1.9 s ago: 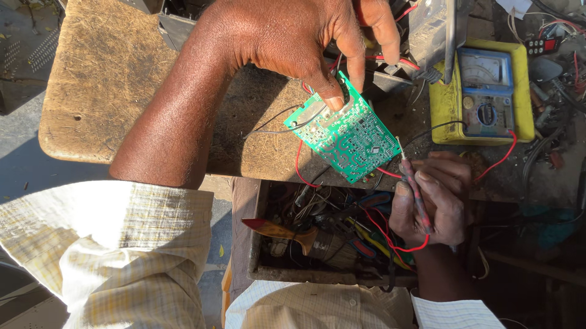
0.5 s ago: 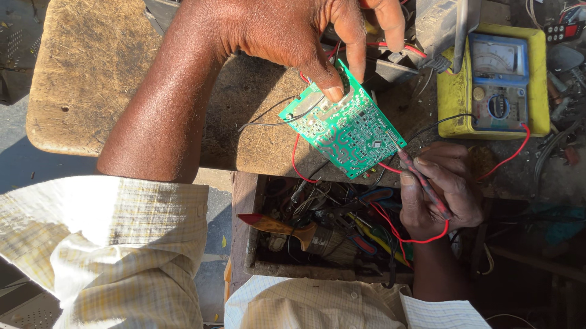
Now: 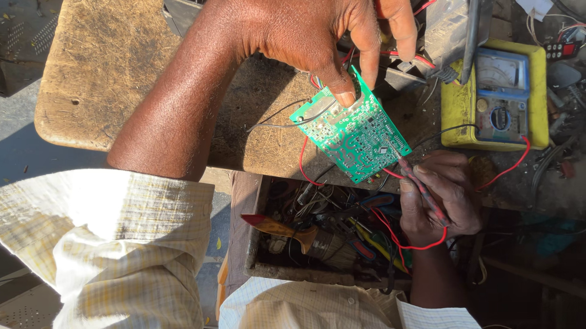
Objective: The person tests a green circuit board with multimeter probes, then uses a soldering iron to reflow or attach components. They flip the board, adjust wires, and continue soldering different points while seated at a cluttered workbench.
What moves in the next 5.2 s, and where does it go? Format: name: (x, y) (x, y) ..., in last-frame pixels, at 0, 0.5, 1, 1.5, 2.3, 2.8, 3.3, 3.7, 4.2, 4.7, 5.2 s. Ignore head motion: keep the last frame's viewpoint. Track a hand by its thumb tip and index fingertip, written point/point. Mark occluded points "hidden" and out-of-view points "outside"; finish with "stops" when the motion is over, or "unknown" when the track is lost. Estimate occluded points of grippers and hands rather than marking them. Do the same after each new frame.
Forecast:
red multimeter probe: (420, 187) (433, 187) (419, 182) (412, 179) (406, 180) (401, 177) (399, 179) (393, 177) stops
left hand: (348, 112)/(373, 93) (352, 109)/(375, 90) (354, 108)/(382, 89) (352, 108)/(380, 91) (355, 106)/(376, 87) (357, 109)/(383, 89) (359, 108)/(386, 88) (360, 108)/(386, 87) (360, 111)/(390, 88) stops
right hand: (403, 175)/(419, 169) (414, 172)/(433, 167) (402, 170)/(417, 161) (393, 164)/(406, 158) (387, 167)/(397, 159) (381, 164)/(391, 158) (380, 170)/(390, 164) (374, 166)/(383, 161) (373, 169)/(382, 165) (376, 164)/(383, 160) (375, 165)/(382, 162)

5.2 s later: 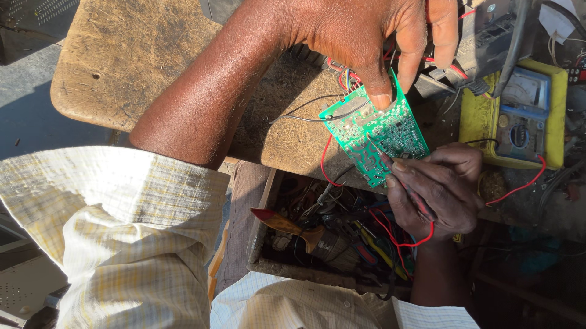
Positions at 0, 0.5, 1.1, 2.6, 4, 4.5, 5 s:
red multimeter probe: (407, 186) (409, 185) (431, 200) (337, 240) stops
soldering iron with black handle: hidden hidden outside hidden (499, 172) (496, 165) (491, 169)
left hand: (387, 115)/(416, 92) (382, 114)/(406, 91) (367, 103)/(384, 84) (379, 94)/(405, 75) (391, 96)/(412, 77) (388, 98)/(410, 79) (384, 99)/(407, 79)
right hand: (389, 171)/(398, 168) (389, 169)/(400, 165) (410, 191)/(420, 196) outside (548, 187)/(558, 183) (539, 174)/(555, 169) (532, 180)/(545, 178)

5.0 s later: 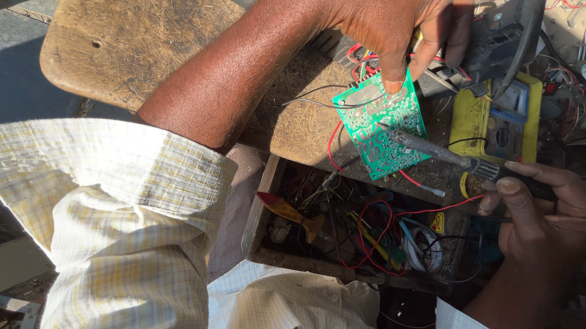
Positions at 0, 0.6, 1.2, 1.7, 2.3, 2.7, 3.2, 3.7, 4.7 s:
soldering iron with black handle: (480, 167) (480, 172) (480, 174) (478, 184) (469, 177) (472, 178) (471, 176) (470, 179) hidden
left hand: (386, 96)/(409, 78) (393, 100)/(412, 80) (393, 96)/(411, 77) (393, 97)/(412, 79) (395, 100)/(412, 84) (394, 98)/(412, 84) (393, 99)/(409, 84) (392, 99)/(409, 83) (376, 94)/(392, 75)
right hand: (506, 179)/(517, 178) (512, 183)/(512, 183) (513, 186)/(512, 187) (518, 198)/(514, 198) (500, 195)/(500, 195) (500, 196)/(510, 189) (504, 190)/(513, 183) (503, 196)/(502, 193) outside/(571, 258)

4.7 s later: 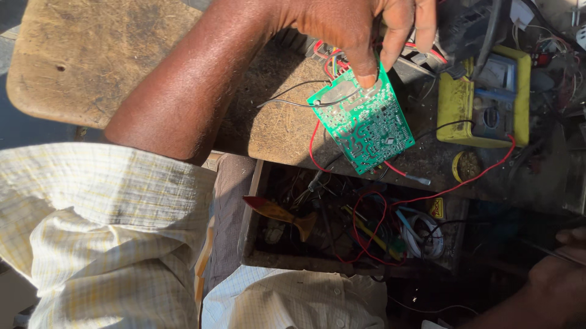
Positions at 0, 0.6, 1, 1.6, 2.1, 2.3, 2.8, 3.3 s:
green circuit board: (363, 119) (348, 120) (360, 121) (361, 120) (357, 122) (357, 121) (361, 122) (363, 123)
soldering iron with black handle: hidden outside (566, 174) (566, 174) hidden hidden hidden hidden
left hand: (358, 84)/(373, 62) (348, 96)/(368, 80) (363, 94)/(373, 70) (364, 97)/(375, 76) (353, 93)/(370, 76) (344, 92)/(368, 79) (341, 96)/(366, 86) (335, 94)/(372, 88)
right hand: outside/(580, 234) outside (554, 190)/(555, 199) (452, 206)/(503, 193) (344, 171)/(415, 133) (347, 170)/(412, 135) (352, 171)/(415, 142) (354, 170)/(418, 140)

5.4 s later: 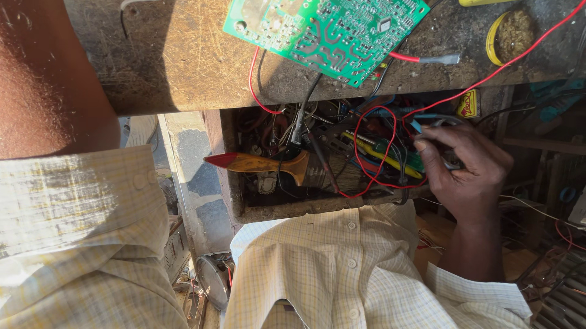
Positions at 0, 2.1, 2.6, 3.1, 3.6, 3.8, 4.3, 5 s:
green circuit board: hidden hidden (317, 9) (315, 12) (325, 2) stops
red multimeter probe: (322, 162) (388, 170) outside outside (569, 84) outside (536, 142) (402, 58)
right hand: (421, 137)/(428, 132) (399, 178)/(398, 166) outside (528, 86)/(560, 86) (535, 75)/(562, 76) (552, 74)/(583, 70) (499, 112)/(527, 118) (386, 57)/(401, 42)

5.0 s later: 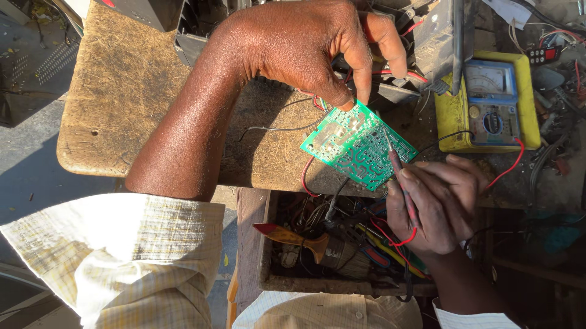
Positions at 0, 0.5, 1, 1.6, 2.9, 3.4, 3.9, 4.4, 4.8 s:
red multimeter probe: (402, 185) (397, 182) (405, 181) (404, 179) (402, 181) (373, 272) (336, 263) stops
soldering iron with black handle: outside outside outside outside outside outside outside outside (568, 181)
left hand: (342, 110)/(366, 104) (341, 112)/(364, 105) (343, 111)/(365, 105) (342, 111)/(363, 103) (340, 109)/(362, 101) (338, 111)/(358, 103) (352, 121)/(376, 115) (343, 110)/(363, 104) (341, 110)/(362, 101)
right hand: (393, 179)/(403, 172) (387, 174)/(396, 167) (394, 175)/(404, 166) (391, 173)/(400, 165) (394, 175)/(403, 167) (375, 269)/(373, 265) outside outside/(583, 212) outside

